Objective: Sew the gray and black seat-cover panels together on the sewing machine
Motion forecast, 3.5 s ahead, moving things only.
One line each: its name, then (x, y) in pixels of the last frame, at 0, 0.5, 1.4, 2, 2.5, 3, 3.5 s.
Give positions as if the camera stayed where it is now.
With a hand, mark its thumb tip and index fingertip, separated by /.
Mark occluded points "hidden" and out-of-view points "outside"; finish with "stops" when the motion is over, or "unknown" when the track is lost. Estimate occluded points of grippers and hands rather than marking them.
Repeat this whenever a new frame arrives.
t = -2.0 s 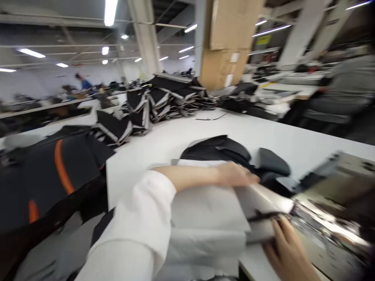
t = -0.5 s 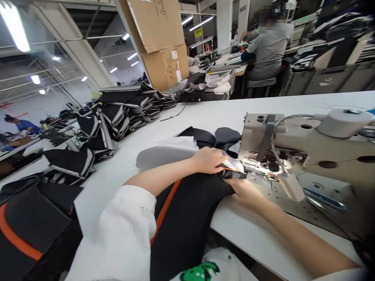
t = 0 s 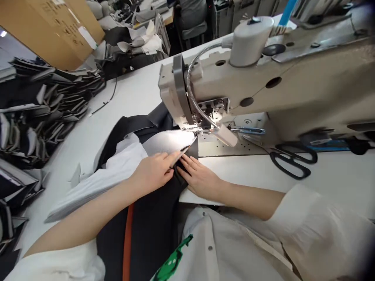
gray and black seat cover with orange stripe: (146, 183) (154, 177) (154, 182) (157, 172) stops
left hand: (169, 166)/(178, 151) (181, 171)/(186, 169) (188, 168)/(195, 151) (190, 157)/(193, 142) (189, 156)/(197, 139) stops
right hand: (185, 181)/(178, 166) (186, 182)/(183, 177) (190, 175)/(187, 171) (195, 167)/(190, 162) stops

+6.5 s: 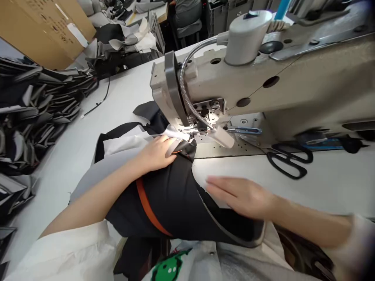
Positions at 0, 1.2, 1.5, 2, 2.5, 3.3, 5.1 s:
gray and black seat cover with orange stripe: (155, 180) (163, 182) (162, 182) (161, 178) (162, 178) (165, 179) (173, 173)
left hand: (177, 157)/(179, 143) (185, 154)/(188, 155) (186, 153)/(189, 154) (186, 145)/(192, 142) (176, 160)/(185, 153) (182, 159)/(190, 152) (182, 157)/(189, 143)
right hand: (213, 185)/(198, 179) (188, 174)/(184, 166) (190, 170)/(184, 162) (196, 162)/(186, 158) (178, 166)/(173, 168) (196, 177)/(185, 179) unknown

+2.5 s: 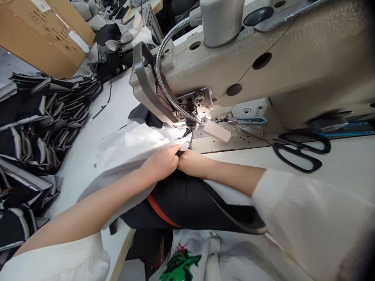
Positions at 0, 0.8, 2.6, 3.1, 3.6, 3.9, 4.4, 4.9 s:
gray and black seat cover with orange stripe: (161, 176) (164, 177) (172, 170) (173, 169) (175, 169) (176, 170) (158, 173) (162, 174)
left hand: (173, 157)/(183, 150) (180, 156)/(188, 148) (180, 154)/(188, 140) (181, 152)/(188, 137) (186, 145)/(194, 137) (186, 148)/(192, 136) (170, 156)/(185, 139) (173, 157)/(186, 139)
right hand: (177, 163)/(172, 165) (194, 174)/(184, 176) unknown

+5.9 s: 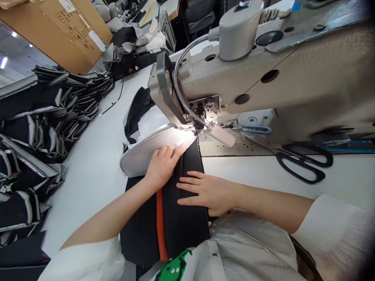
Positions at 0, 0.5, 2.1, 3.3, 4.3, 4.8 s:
left hand: (171, 159)/(181, 146) (153, 217)/(161, 220) unknown
right hand: (203, 209)/(178, 201) (197, 181)/(177, 175) (148, 175)/(143, 152) (180, 186)/(179, 191) (190, 199)/(188, 196) (192, 183)/(185, 181)

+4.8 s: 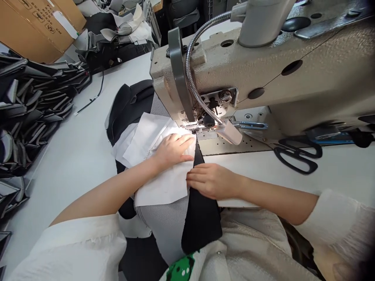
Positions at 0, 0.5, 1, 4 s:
left hand: (192, 158)/(193, 139) (193, 159)/(190, 139) (194, 150)/(189, 136) unknown
right hand: (196, 186)/(188, 184) (202, 145)/(195, 137) (214, 157)/(204, 149) (192, 188)/(192, 189)

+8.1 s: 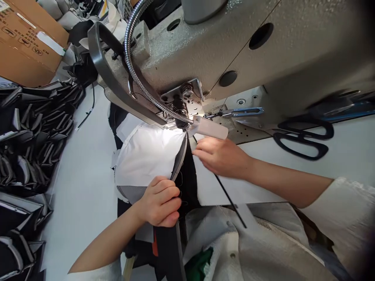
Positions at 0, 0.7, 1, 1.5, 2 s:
white strip with black edge: (226, 183) (261, 195) (237, 185) (214, 188) (196, 182)
left hand: (176, 212)/(181, 204) (202, 208)/(198, 201) (191, 220)/(177, 219) (168, 216)/(160, 216) (182, 217)/(170, 218)
right hand: (200, 158)/(197, 156) (226, 156)/(211, 161) (220, 151)/(210, 151) (204, 186)/(193, 154) (189, 184)/(187, 156)

